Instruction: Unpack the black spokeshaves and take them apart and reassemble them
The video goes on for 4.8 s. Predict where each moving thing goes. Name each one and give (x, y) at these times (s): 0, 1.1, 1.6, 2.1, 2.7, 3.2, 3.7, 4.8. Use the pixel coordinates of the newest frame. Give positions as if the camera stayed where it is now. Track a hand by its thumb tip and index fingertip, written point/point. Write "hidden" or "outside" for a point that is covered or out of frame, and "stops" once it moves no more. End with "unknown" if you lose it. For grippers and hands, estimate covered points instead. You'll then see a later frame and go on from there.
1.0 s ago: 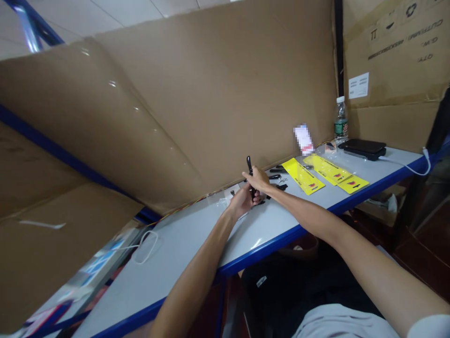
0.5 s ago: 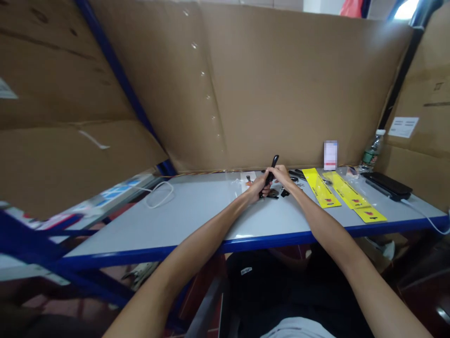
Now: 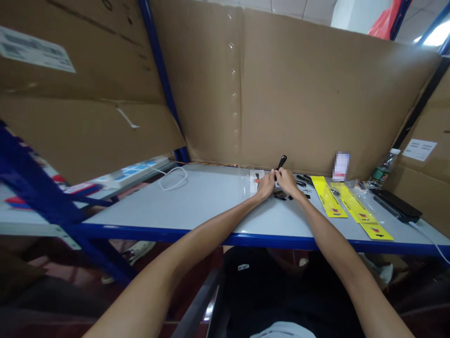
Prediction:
black spokeshave: (276, 173) (275, 182) stops

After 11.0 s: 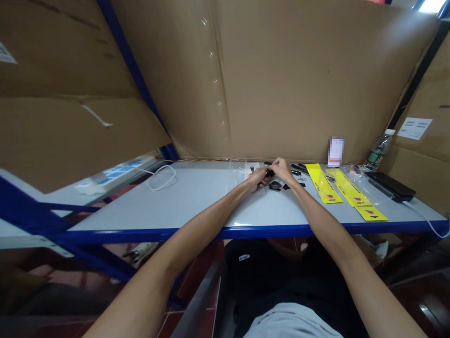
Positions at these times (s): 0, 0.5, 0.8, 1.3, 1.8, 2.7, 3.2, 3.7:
black spokeshave: (269, 173) (269, 174) (269, 173) (270, 173) (271, 172) (257, 166) (244, 161) (248, 162)
left hand: (268, 166)/(269, 173) (269, 165)/(271, 174) (269, 165)/(270, 173) (267, 165)/(270, 173) (271, 168)/(273, 174) (256, 165)/(255, 171) (244, 161)/(243, 167) (250, 159)/(249, 161)
right hand: (272, 169)/(270, 168) (274, 169)/(271, 168) (275, 170)/(271, 168) (274, 170)/(272, 170) (275, 172)/(273, 173) (288, 164)/(284, 165) (285, 164)/(280, 166) unknown

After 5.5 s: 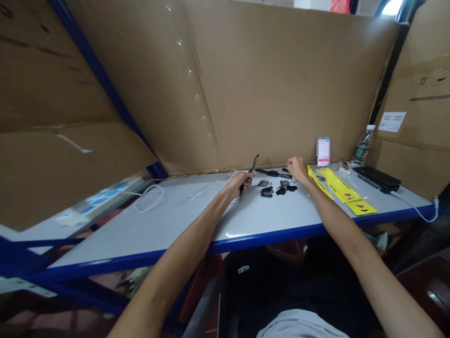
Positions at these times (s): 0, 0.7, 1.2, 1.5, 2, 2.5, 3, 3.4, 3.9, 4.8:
black spokeshave: (250, 175) (246, 183) (247, 183) (247, 183) (247, 181) (247, 182) (247, 179) (260, 179) (269, 189) (265, 189)
small metal spokeshave blade: hidden hidden hidden hidden hidden hidden (281, 179) (282, 177) (283, 168) (267, 184)
left hand: (261, 175)/(251, 177) (248, 184)/(242, 183) (251, 183)/(243, 183) (250, 184)/(243, 182) (249, 185)/(243, 182) (248, 186)/(244, 182) (251, 180)/(249, 181) (264, 180)/(259, 184) (269, 196)/(263, 195) (271, 192)/(261, 193)
right hand: (291, 166)/(287, 167) (297, 167)/(297, 166) (300, 165)/(299, 162) (301, 176)/(299, 171) (302, 175)/(302, 172) (287, 170)/(288, 170) (282, 186)/(278, 183) (282, 187)/(283, 184) (284, 167)/(283, 165) (270, 182)/(265, 182)

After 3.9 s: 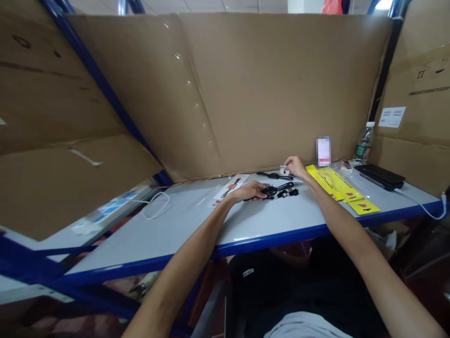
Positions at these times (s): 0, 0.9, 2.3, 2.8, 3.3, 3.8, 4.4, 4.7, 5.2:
small metal spokeshave blade: (283, 170) (268, 187) (275, 186) (274, 183) (268, 186) (272, 185) (269, 189) stops
right hand: (285, 169)/(283, 167) (271, 184)/(266, 184) (284, 197)/(283, 193) (268, 180)/(271, 177) (270, 186)/(268, 186) (271, 181)/(269, 182) (274, 174)/(272, 175) stops

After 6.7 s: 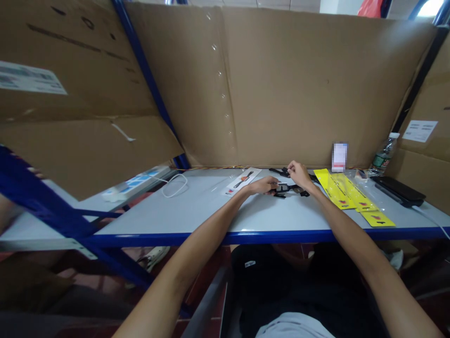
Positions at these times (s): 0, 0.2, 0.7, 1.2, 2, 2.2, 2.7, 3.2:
black spokeshave: (282, 188) (282, 187) (280, 185) (282, 190) (281, 188) (281, 189) (284, 199) (285, 195)
small metal spokeshave blade: (283, 187) (283, 186) (281, 184) (283, 189) (282, 187) (282, 188) (285, 198) (285, 194)
right hand: (289, 171)/(286, 170) (288, 171)/(286, 171) (293, 170)/(284, 165) (295, 171)/(284, 171) (300, 167)/(289, 166) (298, 170)/(287, 171) (291, 179)/(284, 183) (288, 181)/(284, 180)

